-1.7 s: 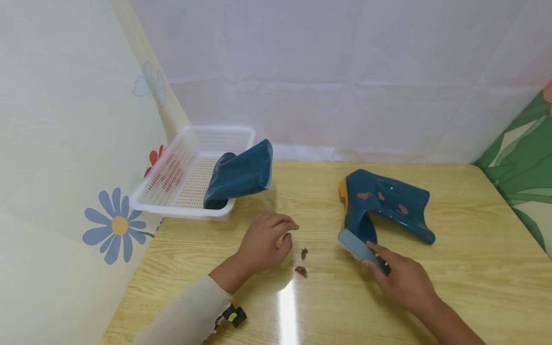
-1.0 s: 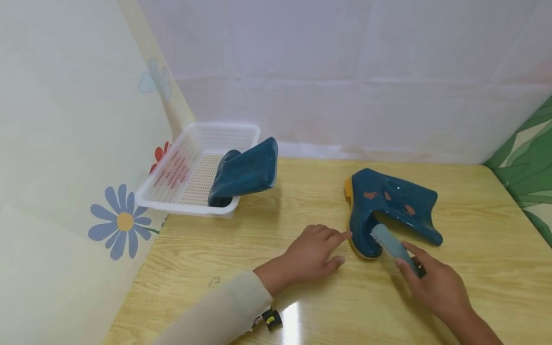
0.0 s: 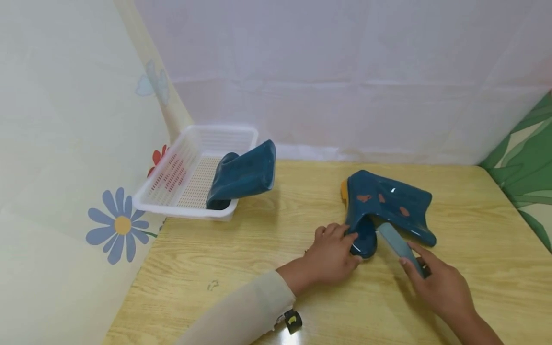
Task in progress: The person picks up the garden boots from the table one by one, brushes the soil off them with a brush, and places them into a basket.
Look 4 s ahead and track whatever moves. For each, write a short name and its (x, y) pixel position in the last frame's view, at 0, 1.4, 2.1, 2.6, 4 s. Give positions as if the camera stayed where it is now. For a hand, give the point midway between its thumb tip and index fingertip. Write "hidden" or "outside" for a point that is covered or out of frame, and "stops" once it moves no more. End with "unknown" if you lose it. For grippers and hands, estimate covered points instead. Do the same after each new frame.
teal rubber boot with yellow sole: (381, 203) (374, 212) (378, 199) (356, 185) (328, 192)
light blue scrub brush: (400, 247) (406, 246) (432, 247) (432, 250) (401, 252)
left hand: (350, 246) (350, 249) (356, 222) (341, 190) (301, 189)
right hand: (396, 250) (403, 251) (428, 251) (427, 256) (397, 257)

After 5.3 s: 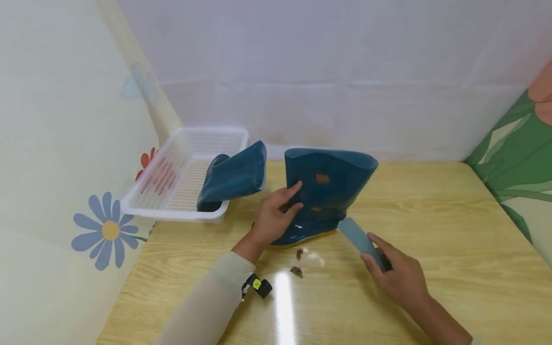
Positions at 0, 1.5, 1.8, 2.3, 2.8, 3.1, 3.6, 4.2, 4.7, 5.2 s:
light blue scrub brush: (362, 242) (333, 227) (332, 226) (333, 227) (331, 225) stops
right hand: (357, 245) (329, 232) (329, 232) (330, 233) (326, 230) stops

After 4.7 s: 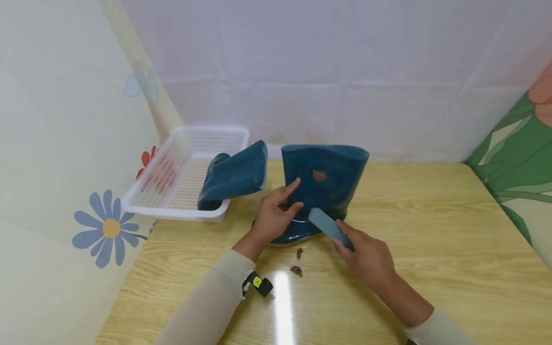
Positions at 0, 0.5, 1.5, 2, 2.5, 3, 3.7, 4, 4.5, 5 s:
light blue scrub brush: (329, 227) (328, 226) (328, 229) (335, 230) (335, 229) (337, 232) (334, 198) (329, 190) (330, 197) (334, 200)
right hand: (326, 232) (324, 231) (326, 234) (331, 235) (332, 234) (335, 237) (332, 206) (327, 198) (327, 204) (330, 206)

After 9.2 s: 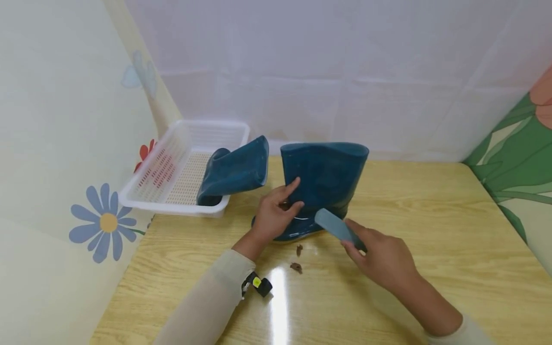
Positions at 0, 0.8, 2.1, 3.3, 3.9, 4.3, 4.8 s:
teal rubber boot with yellow sole: (317, 189) (318, 189) (322, 207) (309, 249) (310, 252) (302, 245) (300, 236)
light blue scrub brush: (338, 228) (330, 267) (372, 235) (377, 231) stops
left hand: (292, 192) (292, 192) (295, 208) (275, 249) (279, 235) (276, 220) (280, 213)
right hand: (335, 232) (328, 269) (369, 238) (375, 236) stops

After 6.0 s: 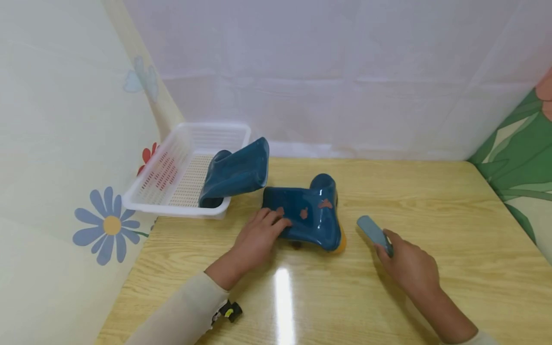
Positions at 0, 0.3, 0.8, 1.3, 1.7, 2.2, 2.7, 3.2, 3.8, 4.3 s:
teal rubber boot with yellow sole: (305, 215) (303, 215) (304, 215) (308, 206) (313, 205) (324, 195) (330, 187) (327, 189) stops
light blue scrub brush: (375, 235) (375, 235) (372, 234) (372, 234) (374, 232) (379, 228) (378, 225) (355, 224) (352, 231) (348, 227)
left hand: (271, 229) (276, 234) (277, 222) (289, 206) (296, 205) (309, 196) (304, 188) (298, 193) stops
right hand: (373, 238) (373, 238) (369, 238) (370, 238) (371, 236) (377, 233) (373, 230) (351, 229) (348, 235) (345, 231)

